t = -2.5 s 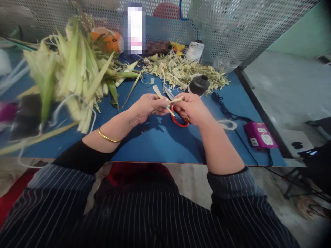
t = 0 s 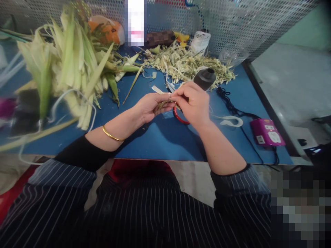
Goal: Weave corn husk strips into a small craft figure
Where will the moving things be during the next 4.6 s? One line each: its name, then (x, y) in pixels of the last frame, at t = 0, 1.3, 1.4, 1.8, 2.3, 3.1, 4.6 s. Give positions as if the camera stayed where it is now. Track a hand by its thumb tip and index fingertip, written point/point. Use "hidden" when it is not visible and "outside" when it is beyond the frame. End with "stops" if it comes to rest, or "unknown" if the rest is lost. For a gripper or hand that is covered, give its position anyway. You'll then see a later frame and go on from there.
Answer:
small corn husk figure: (165, 102) (170, 97) (170, 97) (167, 93) (168, 93) (167, 98) (166, 102)
thin white thread: hidden (172, 115) (174, 116) (182, 117) hidden hidden hidden
left hand: (172, 97)/(173, 97) (173, 96)/(172, 95) (173, 96)/(172, 95) (169, 91)/(168, 90) (169, 93)/(171, 92) (173, 97)/(171, 98) (171, 99)/(168, 101)
right hand: (174, 96)/(174, 100) (177, 94)/(180, 84) (176, 94)/(178, 84) (177, 96)/(177, 92) (181, 92)/(176, 86) (176, 98)/(174, 99) (173, 97)/(173, 100)

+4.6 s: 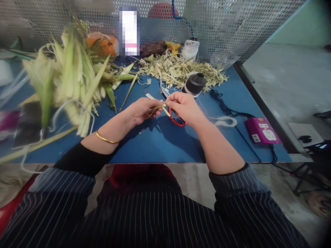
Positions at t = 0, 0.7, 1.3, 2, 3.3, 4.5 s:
thin white thread: hidden hidden (164, 110) (171, 99) (172, 99) (164, 100)
right hand: (167, 102)/(167, 104) (165, 104)/(164, 101) (170, 111)/(174, 113) (175, 95)/(172, 93) (178, 93)/(179, 95) (168, 100)/(165, 103)

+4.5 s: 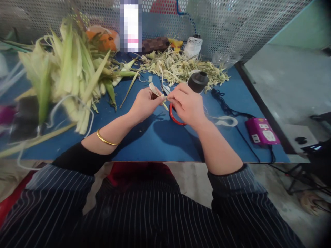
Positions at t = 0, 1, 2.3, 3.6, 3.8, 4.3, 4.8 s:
small corn husk figure: (161, 99) (166, 96) (173, 110) (168, 103) (171, 113) (162, 90) (160, 98)
left hand: (166, 98)/(163, 100) (170, 95)/(169, 95) (178, 114)/(174, 111) (170, 109)/(167, 108) (175, 117)/(172, 115) (164, 91)/(163, 91) (168, 102)/(167, 104)
right hand: (170, 98)/(167, 102) (169, 99)/(173, 103) (175, 95)/(178, 99) (171, 96)/(174, 102) (171, 97)/(174, 100) (173, 96)/(176, 100) (166, 101)/(167, 104)

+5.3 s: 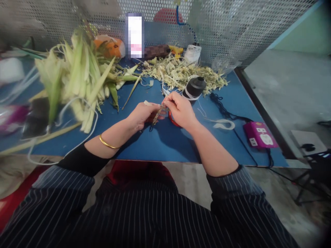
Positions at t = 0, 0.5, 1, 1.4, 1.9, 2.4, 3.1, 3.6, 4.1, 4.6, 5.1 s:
small corn husk figure: (157, 116) (156, 126) (156, 131) (156, 132) (157, 132) (155, 129) (150, 130) (150, 130) (150, 130) (151, 128) (151, 127)
thin white thread: (158, 108) (154, 113) hidden hidden hidden hidden (154, 116) (154, 115) (155, 114) (155, 116) (154, 112)
left hand: (163, 107)/(164, 108) (153, 120)/(155, 120) (153, 125)/(158, 127) (156, 127)/(157, 129) (154, 127)/(158, 128) (154, 122)/(153, 123) (155, 115)/(155, 117) (156, 118)/(155, 121) (157, 116)/(155, 118) (156, 116)/(156, 117) (156, 118)/(155, 115)
right hand: (166, 102)/(167, 106) (157, 112)/(159, 115) (157, 116)/(157, 118) (158, 116)/(158, 118) (158, 117)/(158, 119) (157, 116)/(158, 119) (154, 115)/(157, 118) (155, 109)/(156, 111) (158, 108)/(159, 109) (157, 118)/(159, 120) (158, 112)/(158, 110)

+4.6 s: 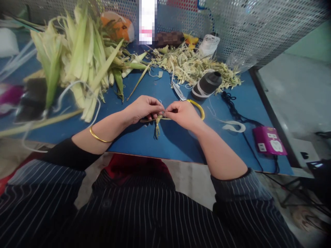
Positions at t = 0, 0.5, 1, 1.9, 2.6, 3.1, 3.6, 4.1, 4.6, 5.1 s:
small corn husk figure: (158, 123) (158, 122) (159, 122) (158, 119) (154, 113) (156, 118) (155, 115) (154, 118) stops
left hand: (165, 110)/(164, 111) (164, 112)/(163, 110) (158, 110)/(161, 110) (158, 109)/(161, 110) (153, 105)/(151, 107) (158, 106)/(158, 107) (161, 99)/(158, 104) (159, 105)/(158, 109) (163, 111)/(160, 116) (166, 110)/(163, 115)
right hand: (165, 113)/(166, 116) (168, 107)/(167, 104) (167, 112)/(162, 104) (166, 110)/(165, 111) (168, 110)/(171, 113) (164, 110)/(166, 112) (164, 111)/(166, 113) (164, 113)/(165, 116) (163, 108)/(165, 111) (168, 102)/(166, 105)

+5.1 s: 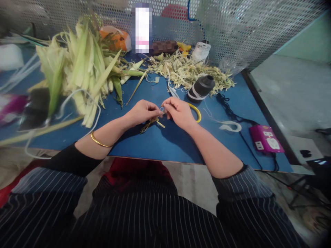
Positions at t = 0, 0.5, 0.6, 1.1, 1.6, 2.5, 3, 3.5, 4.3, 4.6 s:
small corn husk figure: (153, 122) (153, 120) (153, 119) (154, 118) (156, 120) (156, 119) (156, 119) (157, 119) (152, 113) (154, 114)
thin white thread: (162, 110) (160, 106) (160, 106) (159, 110) (160, 112) (160, 111) (160, 111) (161, 109) (158, 109) (156, 107)
left hand: (163, 113)/(161, 118) (161, 108)/(161, 112) (161, 107)/(160, 110) (161, 110)/(159, 109) (159, 112)/(159, 111) (160, 108)/(159, 110) (159, 108)/(158, 109) (160, 107)/(160, 109) (150, 103)/(150, 105) (153, 101)/(152, 104)
right hand: (165, 105)/(163, 108) (163, 108)/(165, 111) (162, 109)/(165, 112) (162, 111)/(163, 114) (163, 115)/(158, 110) (160, 113)/(159, 111) (162, 110)/(160, 110) (162, 111)/(162, 111) (165, 112)/(166, 113) (162, 111)/(164, 112)

